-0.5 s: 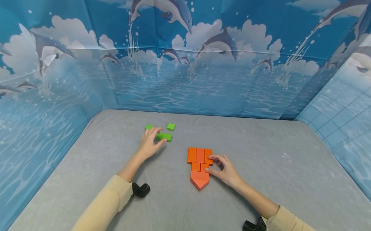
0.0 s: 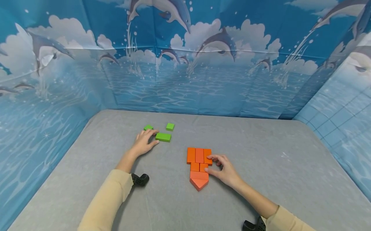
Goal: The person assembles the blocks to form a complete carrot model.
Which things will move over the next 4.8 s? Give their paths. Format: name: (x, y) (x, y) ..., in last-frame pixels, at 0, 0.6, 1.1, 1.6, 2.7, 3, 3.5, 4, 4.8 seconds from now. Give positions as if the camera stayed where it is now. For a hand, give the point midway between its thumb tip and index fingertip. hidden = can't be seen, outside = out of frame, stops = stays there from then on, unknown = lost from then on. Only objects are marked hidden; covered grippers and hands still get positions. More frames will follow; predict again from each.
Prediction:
green rectangular block: (163, 137) (167, 136) (190, 136) (198, 140) (200, 144) stops
left hand: (164, 136) (169, 135) (191, 135) (199, 139) (199, 142) (199, 143) (198, 140) (165, 125) (155, 129)

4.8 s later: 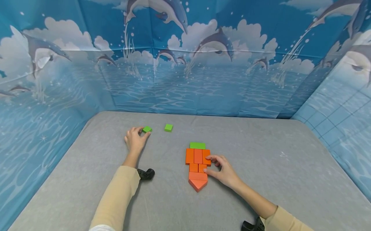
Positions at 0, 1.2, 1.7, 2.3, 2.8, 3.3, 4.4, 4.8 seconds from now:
green square block: (147, 130) (188, 137) stops
green square block: (169, 128) (169, 128) (169, 128) (169, 128) (169, 128) (169, 127) (178, 126) (194, 129)
left hand: (153, 130) (194, 137) (193, 136) (193, 137) (183, 128) (174, 126) (184, 124) (199, 128)

